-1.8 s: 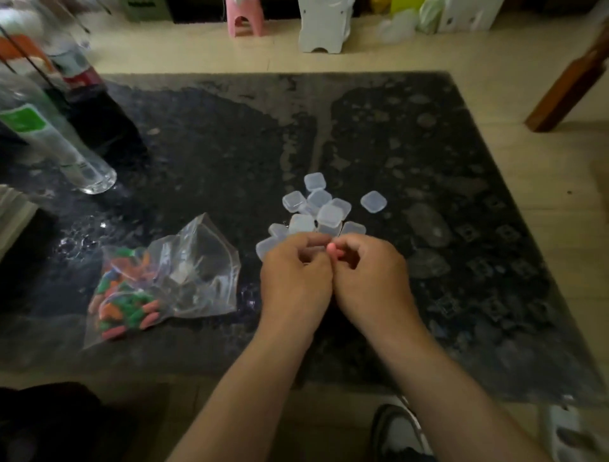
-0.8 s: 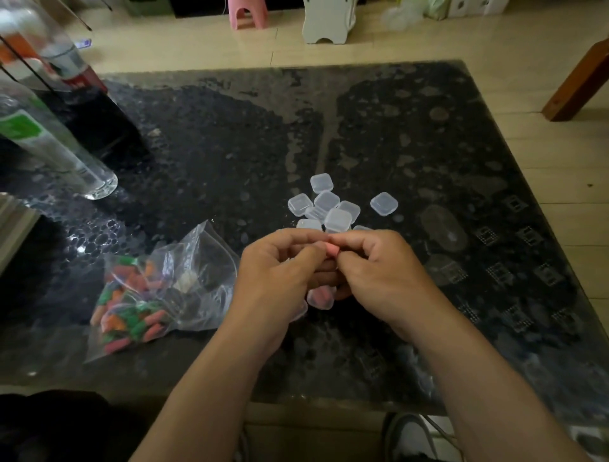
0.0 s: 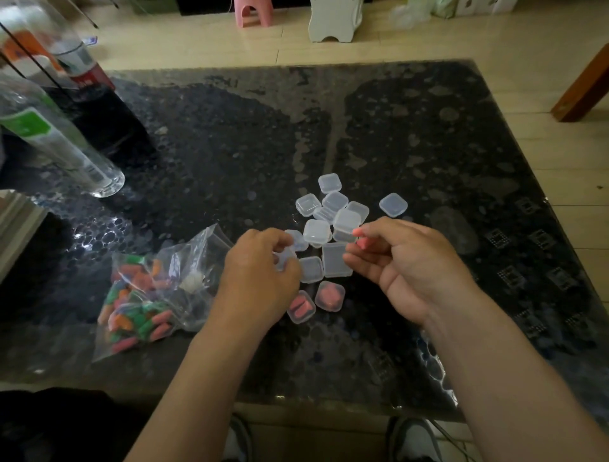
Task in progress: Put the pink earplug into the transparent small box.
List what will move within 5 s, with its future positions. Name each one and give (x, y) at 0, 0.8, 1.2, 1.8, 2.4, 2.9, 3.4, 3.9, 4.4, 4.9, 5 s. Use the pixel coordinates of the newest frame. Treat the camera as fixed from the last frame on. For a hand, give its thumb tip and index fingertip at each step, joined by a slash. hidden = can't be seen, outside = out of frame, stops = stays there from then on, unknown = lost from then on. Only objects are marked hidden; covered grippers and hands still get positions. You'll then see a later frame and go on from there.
pink earplug: (359, 232) (363, 258) hidden hidden hidden hidden hidden (292, 237) (300, 236) (306, 236) (307, 235)
pink earplug: (363, 243) (367, 272) hidden hidden (350, 278) (354, 251) (353, 243) (338, 228) (304, 248) (311, 247) (311, 245)
small transparent box: (309, 270) (322, 236) (315, 236) (315, 243) (297, 250) (307, 250) (299, 233) (291, 240) (295, 236) (308, 240) (309, 240)
left hand: (293, 254)/(293, 238) (327, 241)/(321, 221) (314, 245)/(316, 218) (316, 244)/(321, 236) (270, 219)/(288, 218) (283, 221)/(301, 217) (312, 235)/(298, 209) (299, 232)/(282, 209) (299, 235)/(287, 205) (311, 234)/(306, 222) (312, 236)/(309, 221)
right hand: (351, 233)/(355, 232) (337, 238)/(332, 250) (319, 237)/(311, 246) (316, 243)/(306, 254) (333, 257)/(318, 251) (301, 249)/(310, 246) (308, 227)/(319, 222) (325, 228)/(329, 215) (298, 230)/(311, 232) (315, 225)/(309, 232) (324, 217)/(310, 231)

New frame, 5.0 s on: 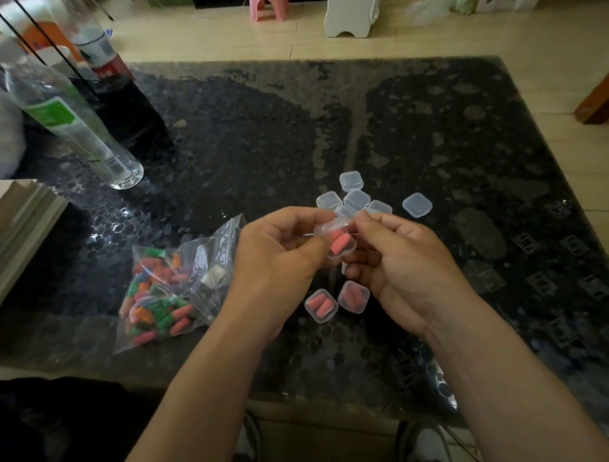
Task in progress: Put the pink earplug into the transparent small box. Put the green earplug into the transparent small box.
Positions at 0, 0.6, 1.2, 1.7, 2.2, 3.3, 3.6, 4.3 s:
pink earplug: (336, 234) (335, 238) (335, 233) (329, 233) (328, 268) (324, 282) stops
pink earplug: (341, 244) (336, 248) (337, 241) (331, 242) (330, 275) (330, 285) stops
small transparent box: (338, 239) (338, 238) (337, 236) (331, 240) (329, 271) (326, 286) stops
clear plastic bag of colorful earplugs: (179, 286) (179, 286) (179, 286) (179, 286) (179, 286) (162, 300) (155, 303) (172, 299)
left hand: (340, 235)/(338, 220) (328, 225)/(331, 216) (337, 228)/(327, 210) (332, 232)/(318, 212) (254, 213)/(262, 192) (137, 291)/(123, 283) (137, 290)/(123, 288) (140, 287)/(138, 280)
right hand: (352, 216)/(337, 230) (349, 219)/(336, 225) (356, 227)/(338, 225) (331, 234)/(329, 227) (326, 257)/(329, 253) (183, 322)/(175, 312) (174, 333)/(167, 330) (163, 322)/(160, 314)

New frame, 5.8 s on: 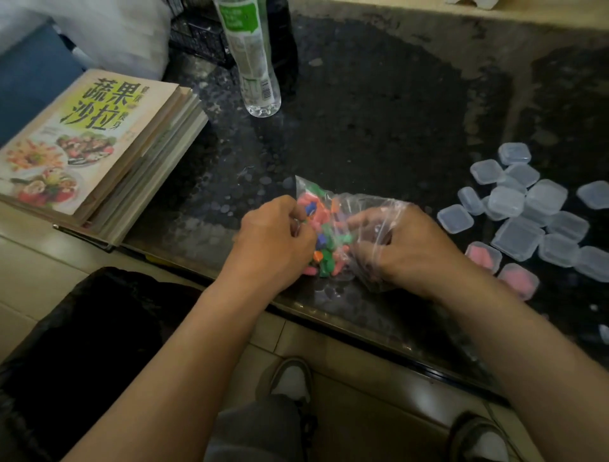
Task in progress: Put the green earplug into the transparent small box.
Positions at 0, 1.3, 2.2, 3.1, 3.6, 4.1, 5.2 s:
green earplug: hidden (513, 246) outside (595, 267) (563, 257) (538, 249) (511, 233)
green earplug: hidden (542, 230) outside outside (591, 229) (569, 223) (590, 235)
small transparent box: (594, 264) hidden (583, 269) (548, 220) (507, 204) (483, 236) (506, 228)
clear plastic bag of colorful earplugs: (344, 236) (317, 226) stops
left hand: (306, 221)/(308, 218) (476, 226)/(489, 213) (598, 285)/outside (564, 237)/outside (513, 176)/(518, 151) (486, 207)/(497, 212) (518, 221)/(514, 214)
right hand: (342, 248)/(338, 232) (528, 239)/(530, 228) outside (566, 218)/(539, 226) (529, 223)/(519, 210) (537, 231)/(535, 212) (517, 231)/(545, 235)

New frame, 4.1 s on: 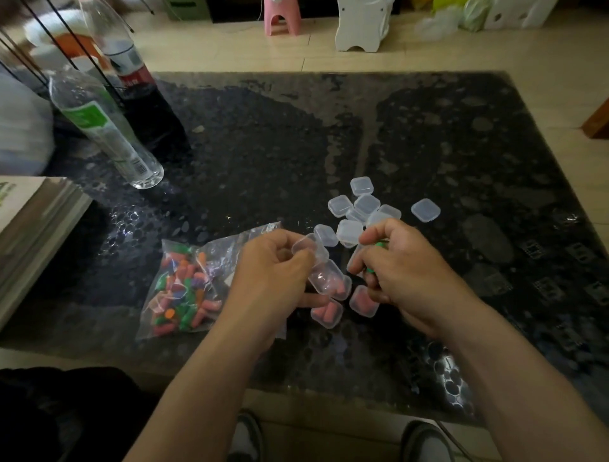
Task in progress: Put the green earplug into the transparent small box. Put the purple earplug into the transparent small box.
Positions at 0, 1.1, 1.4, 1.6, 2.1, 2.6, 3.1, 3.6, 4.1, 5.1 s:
green earplug: (371, 270) (340, 263) (330, 261) (328, 260) (330, 253) (338, 254) (343, 249) (328, 285) (306, 286) (306, 286)
green earplug: (381, 246) (378, 259) (379, 254) (369, 239) (333, 258) (337, 265) (340, 266) (327, 289) (300, 292) (300, 292)
small transparent box: (322, 270) (331, 261) (330, 261) (327, 260) (327, 252) (339, 256) (340, 258) (327, 288) (303, 288) (303, 288)
left hand: (312, 247)/(320, 249) (333, 255)/(337, 247) (328, 253)/(332, 243) (324, 252)/(322, 240) (322, 243)/(326, 237) (322, 221)/(345, 238) (335, 251)/(334, 238) (299, 255)/(314, 248) (210, 235)/(221, 228) (171, 282)/(161, 267)
right hand: (361, 256)/(353, 242) (326, 266)/(342, 266) (338, 253)/(344, 249) (361, 242)/(352, 233) (326, 261)/(327, 240) (336, 270)/(333, 243) (343, 259)/(343, 241) (335, 282)/(338, 276) (320, 260)/(311, 255) (197, 287)/(186, 285)

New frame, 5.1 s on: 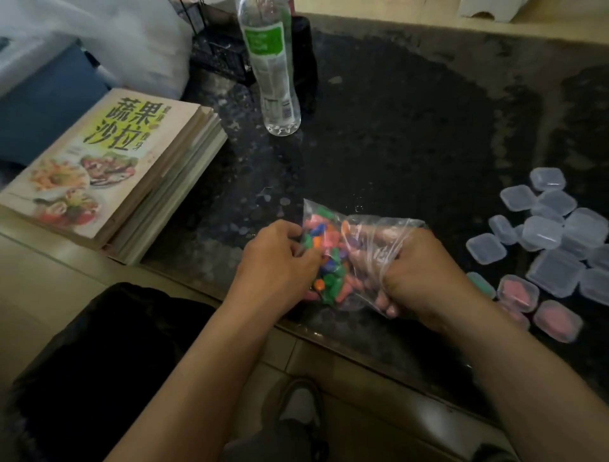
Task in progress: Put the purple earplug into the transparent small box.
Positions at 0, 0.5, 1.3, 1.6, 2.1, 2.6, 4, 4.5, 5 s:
purple earplug: hidden hidden hidden (424, 249) outside outside outside outside outside
clear plastic bag of colorful earplugs: (350, 260) (352, 263) (359, 258) (362, 252) (347, 256) stops
left hand: (319, 242)/(305, 224) (322, 250)/(317, 229) (311, 241)/(302, 232) (307, 244)/(287, 228) outside outside outside outside outside
right hand: (351, 255)/(343, 250) (337, 264)/(354, 256) (371, 252)/(377, 259) (430, 254)/(419, 251) outside outside outside outside outside

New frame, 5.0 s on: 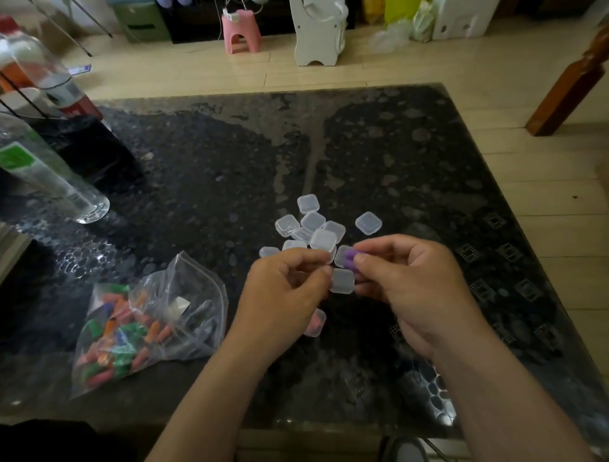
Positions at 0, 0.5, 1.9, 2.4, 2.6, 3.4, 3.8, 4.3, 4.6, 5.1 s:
purple earplug: (349, 255) (383, 247) hidden hidden hidden (309, 275) (316, 265) (300, 265) (313, 271) (308, 268)
purple earplug: (350, 263) (378, 255) hidden hidden hidden hidden hidden (354, 261) (338, 268) (311, 278)
small transparent box: (341, 281) (344, 280) (310, 253) (321, 266) (320, 263) (311, 272) (312, 268) (302, 270) (313, 274) (305, 272)
left hand: (324, 270)/(331, 256) (346, 297)/(350, 262) (308, 267)/(307, 242) (321, 275)/(322, 251) (297, 246)/(308, 241) (296, 245)/(308, 249) (312, 263)/(306, 250) (299, 258)/(294, 250) (314, 266)/(307, 258) (302, 257)/(301, 253)
right hand: (352, 260)/(348, 251) (384, 251)/(379, 237) (301, 258)/(308, 281) (323, 270)/(322, 283) (327, 271)/(308, 269) (304, 271)/(303, 262) (330, 260)/(330, 258) (322, 254)/(340, 247) (311, 239)/(326, 250) (311, 265)/(309, 266)

